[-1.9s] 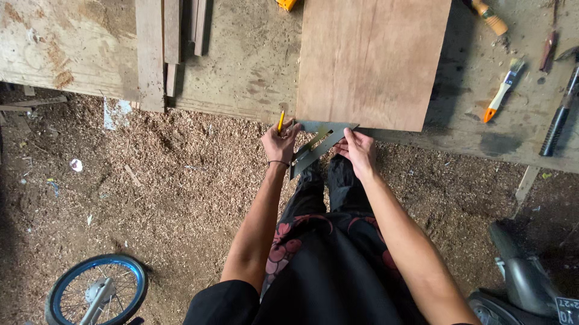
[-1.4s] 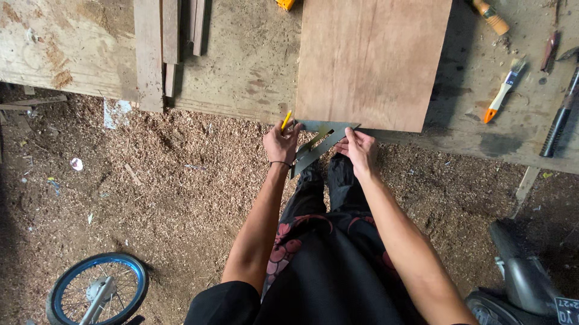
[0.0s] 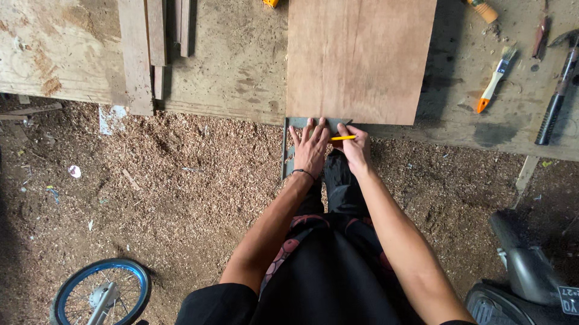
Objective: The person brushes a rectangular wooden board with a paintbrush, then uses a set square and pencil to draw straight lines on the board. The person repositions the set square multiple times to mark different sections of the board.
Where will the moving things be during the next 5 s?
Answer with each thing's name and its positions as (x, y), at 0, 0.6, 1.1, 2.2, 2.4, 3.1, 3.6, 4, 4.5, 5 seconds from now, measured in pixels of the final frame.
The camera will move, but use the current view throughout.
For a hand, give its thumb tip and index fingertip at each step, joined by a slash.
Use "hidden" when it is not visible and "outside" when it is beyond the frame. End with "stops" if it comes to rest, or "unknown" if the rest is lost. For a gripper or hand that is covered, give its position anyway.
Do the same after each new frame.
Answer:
grey metal triangular set square: (308, 137) (306, 136) (305, 136) (310, 131) (311, 130) stops
yellow pencil: (344, 138) (346, 138) (340, 143) (362, 85) (367, 93) (366, 91) (366, 90) (366, 92) (361, 96) (360, 97)
left hand: (320, 146)/(325, 131) (320, 146)/(326, 131) (320, 146)/(326, 128) (320, 141)/(330, 118) (323, 139)/(332, 121) (317, 140)/(327, 119) (318, 139)/(330, 119) stops
right hand: (340, 126)/(336, 132) (341, 130)/(341, 131) (340, 149)/(339, 147) (347, 96)/(349, 93) (347, 98)/(353, 96) (349, 97)/(354, 95) (349, 96)/(354, 95) (347, 99)/(352, 98) (345, 101)/(345, 100) (344, 102)/(345, 102)

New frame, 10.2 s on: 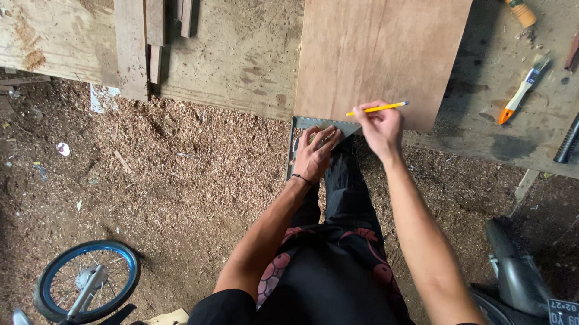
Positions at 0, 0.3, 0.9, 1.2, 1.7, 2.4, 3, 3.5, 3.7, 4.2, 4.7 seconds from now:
grey metal triangular set square: (315, 136) (313, 135) (319, 109) (361, 115) (400, 95) (415, 65) (421, 57) (425, 56) (426, 55) stops
yellow pencil: (377, 108) (396, 100) (374, 113) (412, 87) (429, 34) (419, 4) (417, 5) (421, 3) (423, 2) stops
left hand: (322, 151)/(340, 131) (322, 151)/(335, 132) (338, 129)/(337, 106) (363, 138)/(368, 118) (363, 118)/(365, 114) (390, 94)/(383, 94) (394, 85)/(388, 86) (398, 84)/(392, 85) stops
right hand: (356, 108)/(359, 108) (389, 100)/(377, 111) (354, 125)/(371, 132) (381, 106)/(399, 109) (407, 68)/(427, 57) (413, 36)/(436, 24) (419, 25)/(438, 13) (422, 24)/(443, 12) stops

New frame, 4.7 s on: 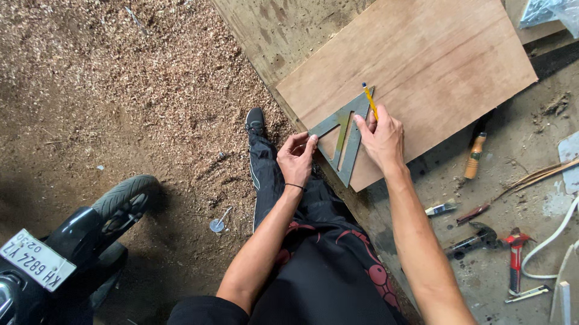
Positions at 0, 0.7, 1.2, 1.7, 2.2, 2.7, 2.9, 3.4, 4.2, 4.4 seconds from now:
yellow pencil: (371, 101) (383, 102) (386, 91) (325, 101) (318, 107) (317, 107) (317, 107) (326, 103) (324, 105) (340, 94)
left hand: (314, 137)/(310, 135) (353, 165)/(349, 145) (350, 157)/(357, 125) (353, 159)/(357, 135) (353, 157)/(355, 136) (353, 156)/(356, 137) (354, 156)/(358, 135) (353, 155)/(356, 133) (355, 156)/(357, 137) (355, 152)/(355, 127)
right hand: (357, 117)/(373, 123) (356, 118)/(378, 123) (363, 109)/(384, 116) (314, 110)/(314, 109) (309, 115)/(312, 110) (308, 114)/(311, 111) (308, 114)/(311, 110) (317, 110)/(319, 106) (315, 112)/(318, 109) (329, 101)/(332, 99)

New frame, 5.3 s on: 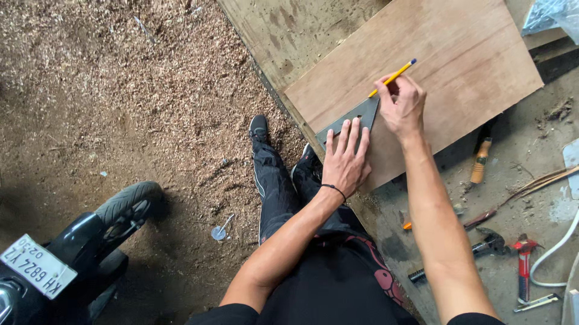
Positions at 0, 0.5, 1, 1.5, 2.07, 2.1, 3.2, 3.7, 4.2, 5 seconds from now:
grey metal triangular set square: (349, 136) (345, 139) (343, 141) (344, 141) (343, 141) (343, 141) (344, 137) (341, 138) (336, 132) (344, 163)
yellow pencil: (393, 78) (400, 76) (399, 77) (401, 79) (396, 83) (393, 84) (334, 108) (322, 115) (402, 103) (372, 157)
left hand: (367, 167)/(365, 128) (369, 169)/(363, 129) (368, 169)/(364, 122) (366, 165)/(364, 123) (366, 164)/(364, 122) (366, 164)/(363, 122) (361, 153)/(361, 132) (357, 145)/(354, 131) (350, 160)/(350, 113) (343, 155)/(347, 134)
right hand: (379, 81)/(382, 83) (386, 78)/(390, 80) (385, 79)/(389, 81) (387, 79)/(390, 83) (381, 83)/(384, 85) (379, 84)/(381, 86) (323, 114)/(329, 112) (315, 121)/(321, 116) (397, 102)/(388, 113) (345, 173)/(364, 173)

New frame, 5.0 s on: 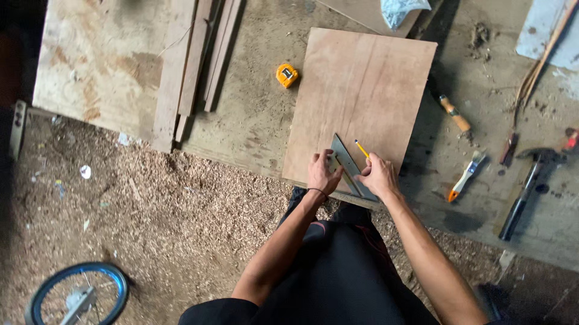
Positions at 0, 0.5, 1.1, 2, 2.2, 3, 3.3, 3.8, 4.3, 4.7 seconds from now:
grey metal triangular set square: (347, 172) (346, 181) (352, 173) (341, 173) (337, 174) (328, 165) stops
yellow pencil: (364, 151) (367, 156) (391, 154) (376, 157) (364, 159) (341, 160) (372, 151) (404, 149) (370, 160) (349, 146)
rectangular plywood board: (357, 112) (357, 112) (357, 112) (357, 112) (357, 112) (357, 112) (357, 112) (350, 110) (335, 108) (305, 107)
left hand: (341, 167)/(331, 151) (336, 172)/(331, 159) (321, 164)/(324, 162) (284, 171)/(285, 162) (292, 186)/(291, 164) (310, 183)/(296, 154) (308, 182)/(284, 151) (299, 165)/(276, 149) (267, 155)/(251, 145) (251, 162)/(234, 148)
right hand: (355, 177)/(369, 167) (352, 183)/(369, 170) (366, 171)/(383, 166) (356, 169)/(368, 166) (349, 171)/(357, 171) (333, 169)/(343, 155) (350, 158)/(368, 155) (378, 150)/(395, 156) (348, 159)/(361, 168) (327, 154)/(344, 154)

